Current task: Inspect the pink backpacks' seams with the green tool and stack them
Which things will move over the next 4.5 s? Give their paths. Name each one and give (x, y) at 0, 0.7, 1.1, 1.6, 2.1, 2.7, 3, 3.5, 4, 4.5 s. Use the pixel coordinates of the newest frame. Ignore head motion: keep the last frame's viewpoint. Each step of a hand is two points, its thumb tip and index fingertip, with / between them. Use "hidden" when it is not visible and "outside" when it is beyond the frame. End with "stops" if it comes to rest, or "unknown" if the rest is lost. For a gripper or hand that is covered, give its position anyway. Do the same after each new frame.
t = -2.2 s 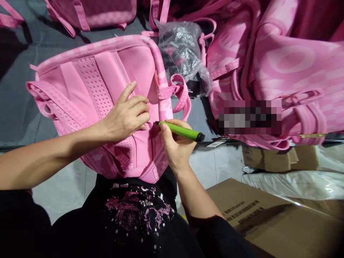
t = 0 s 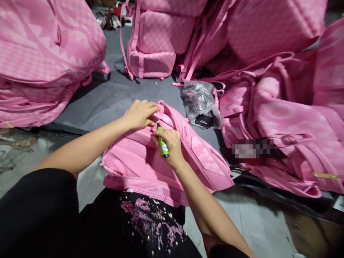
green pen-shaped tool: (162, 141) (173, 143) (169, 121) (170, 125) (171, 134) (163, 136) (159, 135) (160, 135) (163, 137) (162, 138)
pink backpack: (161, 158) (160, 154) (159, 153) (160, 151) (156, 150) (154, 146) (153, 148) (152, 146) (153, 146) (159, 147)
left hand: (155, 125)/(161, 112) (154, 132)/(169, 111) (155, 128)/(166, 109) (156, 130)/(171, 109) (157, 125)/(167, 111) stops
right hand: (155, 143)/(152, 141) (165, 140)/(163, 131) (159, 134)/(166, 115) (163, 133)/(167, 113) (168, 134)/(166, 132) (166, 138)/(157, 135) (165, 139)/(156, 135) (169, 139)/(157, 137) (164, 138)/(157, 134) (161, 137)/(155, 135)

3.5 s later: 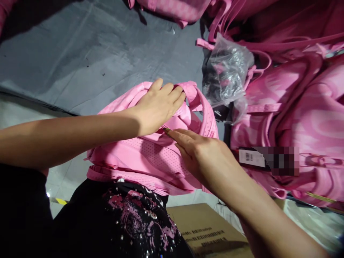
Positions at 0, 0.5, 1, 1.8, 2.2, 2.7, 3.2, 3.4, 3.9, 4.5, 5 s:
green pen-shaped tool: (168, 132) (173, 138) (172, 140) (164, 138) (163, 139) (155, 134) (147, 131) (149, 133) (149, 134) (151, 134) (146, 132)
pink backpack: (153, 145) (154, 144) (162, 147) (176, 152) (176, 151) (173, 150) (165, 149) (164, 150) (162, 148) (161, 147) (158, 146)
left hand: (169, 120)/(188, 97) (169, 117)/(188, 97) (164, 117)/(186, 95) (136, 117)/(175, 90) (131, 114)/(163, 79) (131, 110)/(160, 81) (132, 109)/(161, 82) (132, 111)/(162, 82) (131, 111)/(162, 82) stops
right hand: (182, 142)/(163, 134) (175, 141)/(164, 130) (172, 139)/(162, 132) (163, 140)/(156, 127) (163, 140)/(155, 127) (154, 135)/(145, 123) (149, 134)/(144, 124) (151, 135)/(143, 124) (152, 136)/(139, 124) (151, 135)/(141, 125) (148, 134)/(138, 123)

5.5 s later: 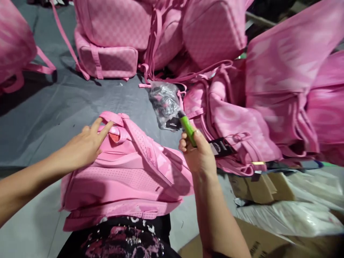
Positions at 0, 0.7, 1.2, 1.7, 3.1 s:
green pen-shaped tool: (188, 129) (172, 131) (159, 146) (118, 157) (86, 161)
pink backpack: (126, 172) (131, 167) (130, 183) (120, 182) (121, 183)
small black card: hidden (178, 121) (139, 141) (110, 157) hidden
left hand: (99, 146)/(112, 123) (101, 144)/(105, 123) (102, 150)/(111, 122) (92, 169)/(77, 146) (91, 165)/(77, 145)
right hand: (186, 132)/(178, 128) (169, 130)/(173, 126) (146, 140)/(142, 137) (120, 159)/(113, 159) (83, 171)/(93, 160)

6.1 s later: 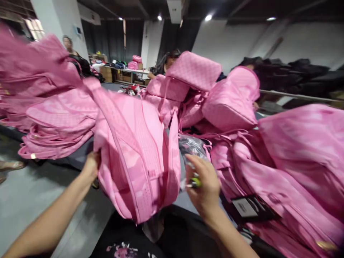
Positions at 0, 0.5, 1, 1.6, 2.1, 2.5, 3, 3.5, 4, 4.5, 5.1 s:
green pen-shaped tool: (194, 183) (184, 174) (184, 206) (198, 200) (194, 185) (194, 185) (191, 186) (189, 184) (187, 183) (206, 200) (183, 206)
pink backpack: (118, 106) (162, 184) (160, 181) (172, 170) (160, 163) (157, 161) (154, 160) (153, 161) (154, 161) (172, 181) (186, 209)
right hand: (182, 168)/(178, 157) (181, 174)/(186, 175) (186, 206)/(183, 202) (189, 193)/(194, 188) (195, 183)/(187, 177) (185, 180)/(186, 181) (181, 182)/(183, 180) (179, 179)/(180, 179) (180, 179)/(180, 180) (190, 195)/(196, 182) (177, 205)/(171, 195)

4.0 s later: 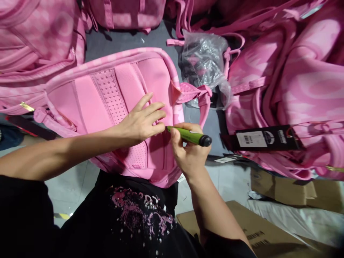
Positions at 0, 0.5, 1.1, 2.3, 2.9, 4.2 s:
green pen-shaped tool: (188, 135) (253, 231) (178, 178) (173, 152) (173, 150) (173, 147)
pink backpack: (118, 115) (151, 164) (171, 176) (156, 149) (156, 150) (150, 145)
left hand: (161, 127)/(159, 127) (188, 169)/(179, 148) (156, 139)/(178, 103) (155, 127)/(179, 92) (161, 125)/(182, 94) (164, 125)/(196, 99)

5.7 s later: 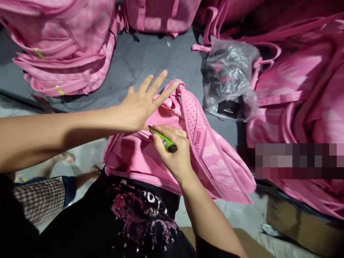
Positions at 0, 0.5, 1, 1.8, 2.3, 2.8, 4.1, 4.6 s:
green pen-shaped tool: (163, 140) (170, 143) (164, 139) (158, 138) (239, 108) hidden (252, 108) (293, 116)
pink backpack: (175, 147) (179, 149) (180, 147) (173, 144) (163, 150) (165, 152) (176, 163) (165, 168)
small black card: hidden hidden hidden hidden (239, 100) (228, 102) (242, 110) (221, 100)
left hand: (152, 125)/(176, 83) (142, 120)/(178, 90) (141, 116)/(177, 92) (139, 114)/(173, 92) (136, 111)/(167, 93) (136, 111)/(168, 93) (199, 95)/(213, 99) (160, 118)/(162, 91)
right hand: (155, 135)/(151, 129) (161, 139)/(157, 131) (151, 134)/(148, 127) (145, 133)/(142, 128) (240, 110)/(240, 107) (212, 111)/(219, 107) (254, 106)/(258, 100) (226, 105)/(222, 111)

